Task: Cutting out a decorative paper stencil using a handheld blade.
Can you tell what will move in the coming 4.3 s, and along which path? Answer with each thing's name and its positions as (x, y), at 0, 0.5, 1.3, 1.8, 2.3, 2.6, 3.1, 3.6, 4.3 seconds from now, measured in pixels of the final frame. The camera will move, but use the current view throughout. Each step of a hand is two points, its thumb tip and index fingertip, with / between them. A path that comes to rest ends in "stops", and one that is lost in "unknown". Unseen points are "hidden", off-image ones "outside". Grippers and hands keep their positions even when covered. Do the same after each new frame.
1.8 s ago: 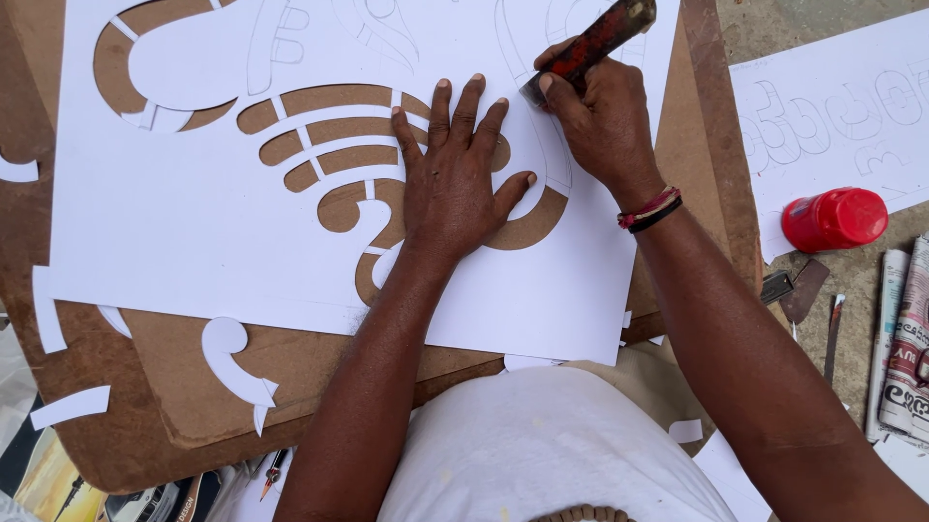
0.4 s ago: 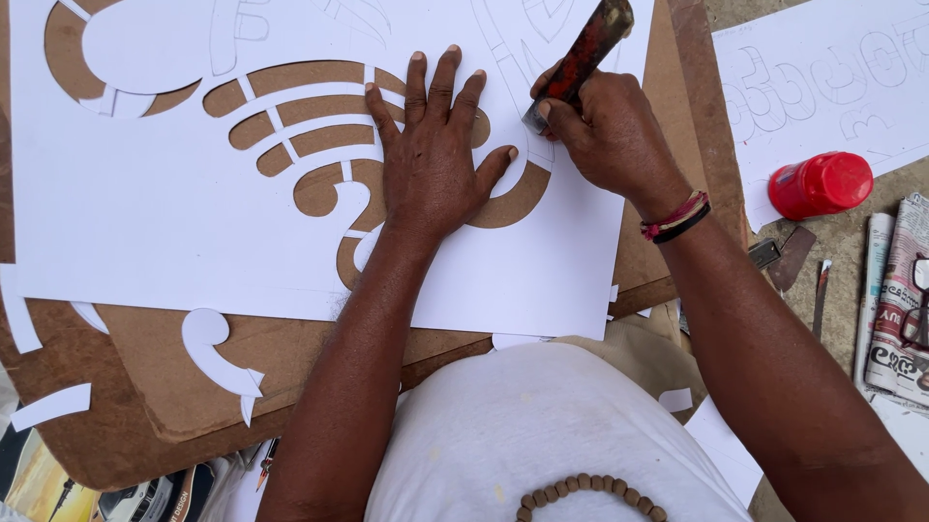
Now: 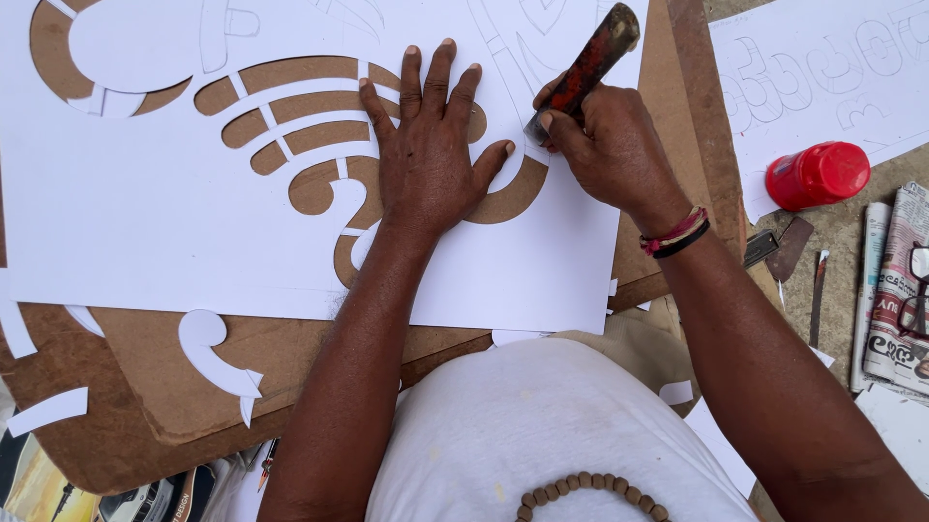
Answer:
flat metal blade with worn red handle: (585, 73) (592, 84) (634, 110) (615, 55) (699, 98) (720, 208) (659, 277) (667, 296) (680, 309)
large white stencil sheet: (327, 123) (327, 123) (327, 123) (327, 123) (327, 123) (327, 123) (327, 123) (327, 123) (362, 81)
curved white paper strip with slanted end: hidden (518, 95) (518, 95) (508, 115) (578, 290) stops
left hand: (507, 150)/(468, 68) (508, 147)/(470, 67) (505, 150)/(467, 72) (492, 142)/(479, 71) (510, 189)/(508, 153) (498, 259)/(491, 205) (503, 368)/(515, 277) (510, 373)/(515, 274) (509, 371)/(525, 282)
right hand: (545, 112)/(541, 114) (549, 121)/(541, 123) (577, 132)/(567, 131) (556, 68)/(546, 57) (640, 95)/(633, 87) (662, 216)/(648, 202) (624, 301)/(605, 295) (634, 315)/(611, 308) (637, 327)/(618, 312)

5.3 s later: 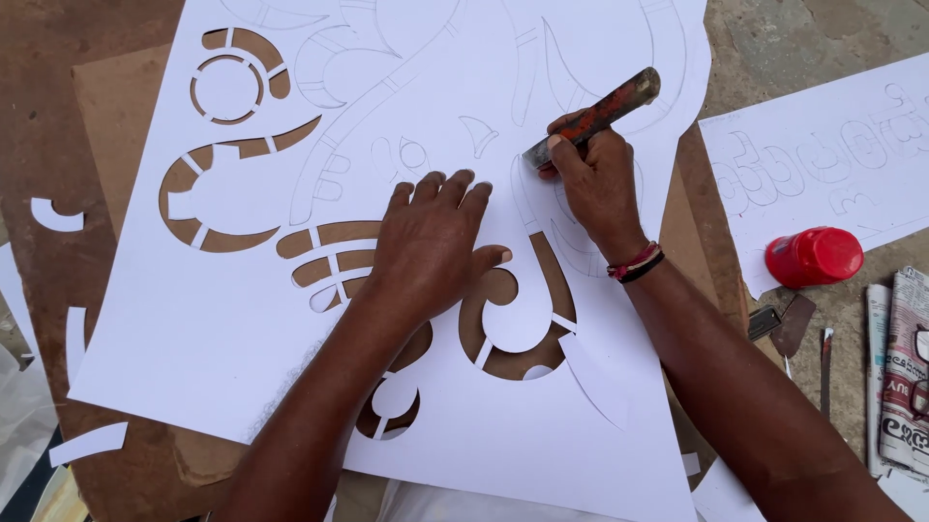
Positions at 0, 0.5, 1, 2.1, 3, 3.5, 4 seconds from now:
flat metal blade with worn red handle: (592, 119) (590, 124) (582, 128) (587, 156) (638, 106) (612, 90) (589, 77)
large white stencil sheet: (406, 203) (412, 220) (412, 220) (412, 220) (410, 205) (433, 187) (434, 183)
left hand: (502, 264)/(481, 193) (507, 283)/(487, 180) (507, 284)/(486, 180) (505, 281)/(485, 178) (501, 278)/(482, 175) (538, 236)/(491, 142) (544, 228)/(492, 134)
right hand: (556, 138)/(548, 134) (559, 150)/(552, 142) (553, 150)/(543, 150) (555, 186)/(556, 191) (589, 128)/(574, 142) (566, 8)/(564, 32) (567, 93)/(555, 90)

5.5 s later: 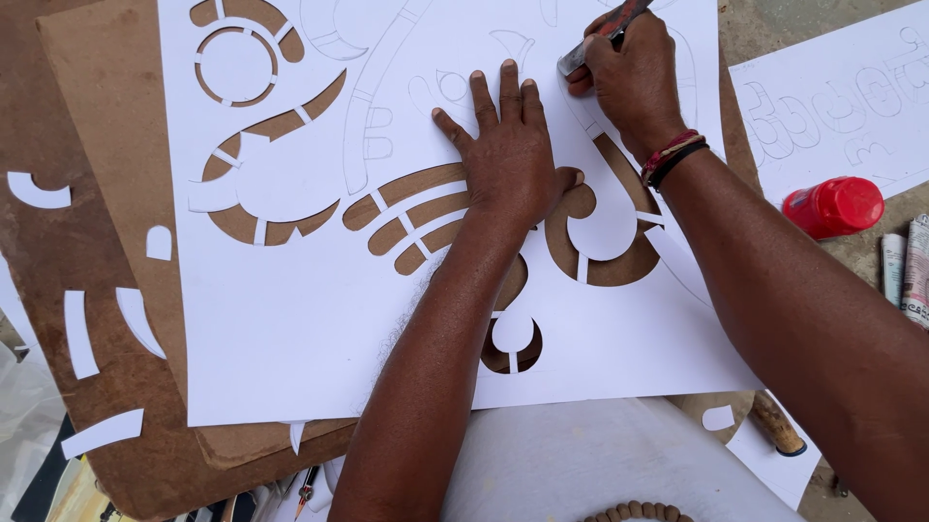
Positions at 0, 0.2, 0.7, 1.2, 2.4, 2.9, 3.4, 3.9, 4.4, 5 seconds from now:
flat metal blade with worn red handle: (607, 29) (604, 32) (596, 43) (595, 50) (610, 87) (786, 146) (767, 226) (652, 195) (507, 299) (554, 81)
large white stencil sheet: (453, 145) (453, 145) (453, 145) (453, 145) (453, 145) (453, 145) (458, 84) (443, 31) (492, 38) (488, 39)
left hand: (577, 184)/(523, 86) (577, 184)/(524, 86) (577, 186)/(526, 85) (576, 186)/(525, 85) (574, 191)/(521, 93) (544, 189)/(521, 110) (525, 183)/(522, 108) (463, 124)/(488, 54) (438, 157)/(455, 113) (463, 176)/(445, 119)
right hand: (598, 43)/(584, 46) (595, 45)/(584, 51) (597, 50)/(590, 48) (589, 61)/(590, 63) (600, 113)/(616, 127) (729, 170)/(708, 169) (722, 246)/(698, 248) (620, 210)/(596, 207) (491, 343)/(474, 345) (514, 110)/(509, 103)

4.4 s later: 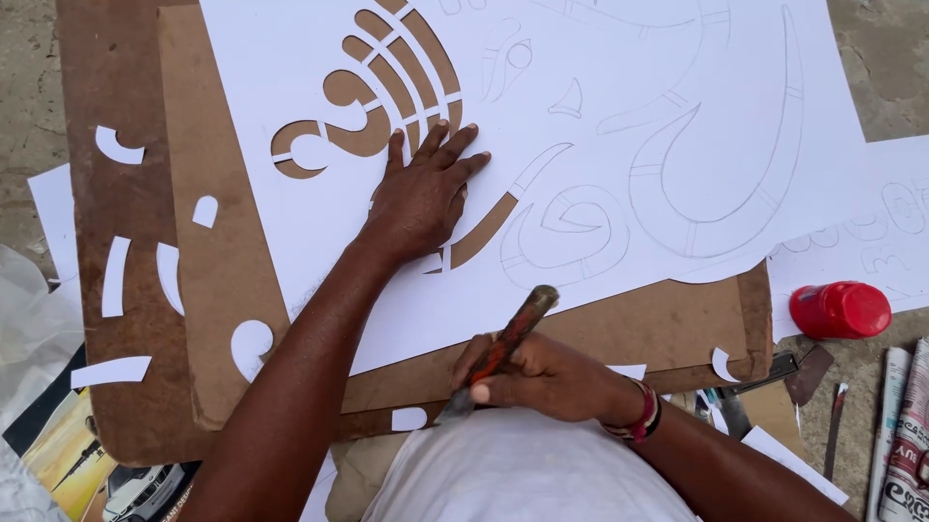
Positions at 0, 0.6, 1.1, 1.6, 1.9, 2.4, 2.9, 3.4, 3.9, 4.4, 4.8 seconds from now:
flat metal blade with worn red handle: (498, 352) (579, 153) (546, 132) (556, 147) (619, 161) (616, 162) (600, 163) (597, 165) (590, 160) (612, 167) (649, 163)
left hand: (461, 201)/(483, 163) (481, 222)/(473, 168) (483, 223)/(475, 167) (481, 223)/(473, 169) (477, 227)/(467, 174) (473, 224)/(465, 169) (475, 223)/(465, 169) (475, 222)/(465, 170) (474, 219)/(465, 165) (475, 226)/(467, 173) (471, 234)/(463, 180)
right hand: (474, 392)/(458, 390) (536, 173)/(533, 165) (534, 169)/(543, 175) (546, 180)/(556, 189) (575, 176)/(565, 175) (572, 168)/(564, 167) (561, 174)/(550, 175) (560, 177)/(555, 165) (558, 176)/(545, 175) (578, 168)/(563, 162) (605, 165)/(595, 156)

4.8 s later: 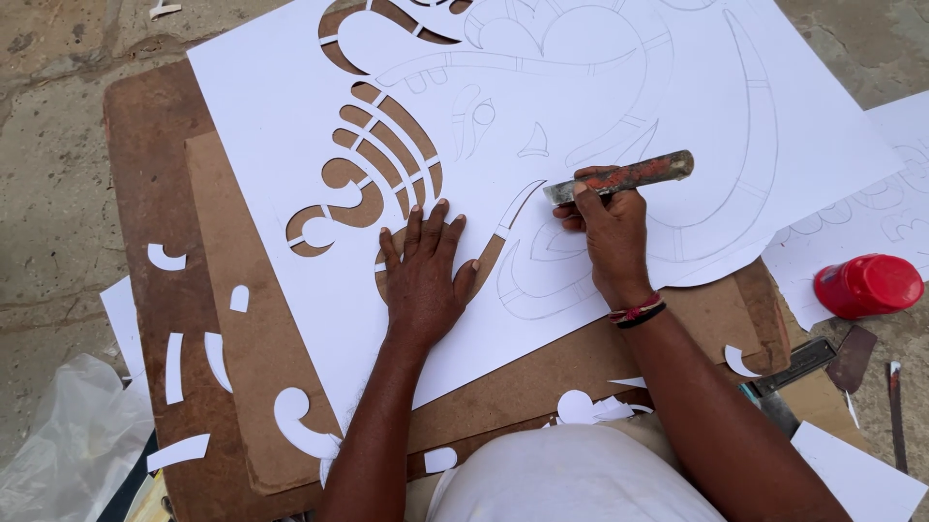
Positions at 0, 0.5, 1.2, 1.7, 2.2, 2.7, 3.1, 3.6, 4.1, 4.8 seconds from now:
flat metal blade with worn red handle: (620, 177) (829, 224) (842, 183) (810, 206) (754, 258) (767, 326) (783, 189) (770, 268) (729, 221) (637, 254)
large white stencil sheet: (505, 128) (506, 147) (490, 128) (478, 127) (467, 152) (496, 193) (445, 168) (433, 165) (417, 161) (427, 184)
comma-shaped white paper cutout: (295, 423) (295, 423) (295, 423) (295, 423) outside outside stops
left hand: (473, 266)/(459, 220) (471, 364)/(453, 312) (528, 331)/(511, 303) (615, 379)/(605, 317) (173, 422)/(134, 424) (447, 365)/(416, 314) (508, 398)/(477, 315) (501, 362)/(472, 301) (255, 341)/(218, 329) (268, 298)/(209, 271)
right hand: (579, 186)/(571, 179) (778, 218)/(774, 225) (804, 174)/(776, 182) (785, 208)/(759, 210) (708, 256)/(690, 257) (726, 347)/(711, 352) (738, 182)/(723, 184) (714, 265)/(697, 265) (690, 224)/(679, 227) (592, 259)/(584, 257)

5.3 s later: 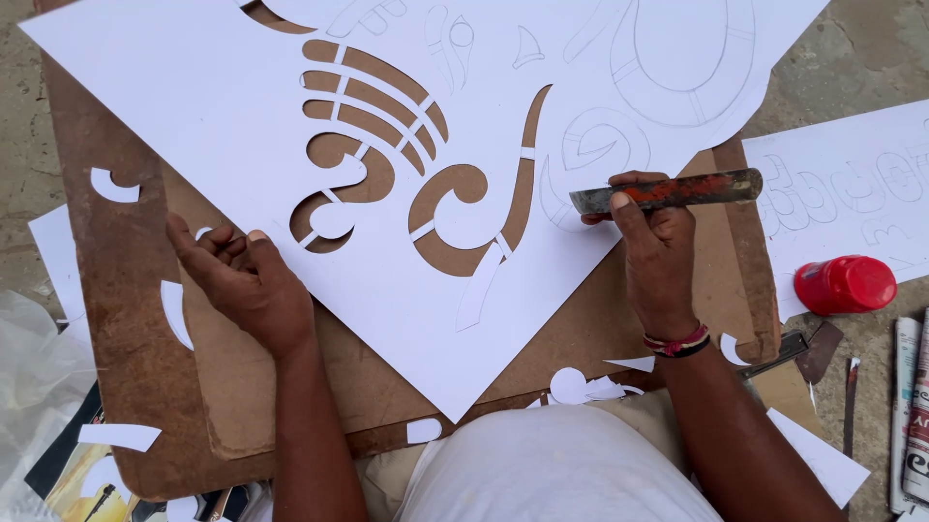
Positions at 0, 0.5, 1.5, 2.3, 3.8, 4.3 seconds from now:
flat metal blade with worn red handle: (666, 193) (674, 211) (653, 122) (642, 111) (621, 143) (615, 154)
large white stencil sheet: (450, 101) (484, 80) (475, 106) stops
curved white paper strip with slanted end: (479, 287) (507, 273) (519, 394) stops
left hand: (260, 247)/(179, 223) (502, 340)/(501, 296) (544, 216)/(526, 161) (546, 213)/(527, 157) stops
right hand: (619, 194)/(612, 185) (629, 213)/(616, 209) (610, 134)/(604, 128) (604, 131)/(592, 128) (586, 172)/(582, 174) (588, 189)/(596, 205)

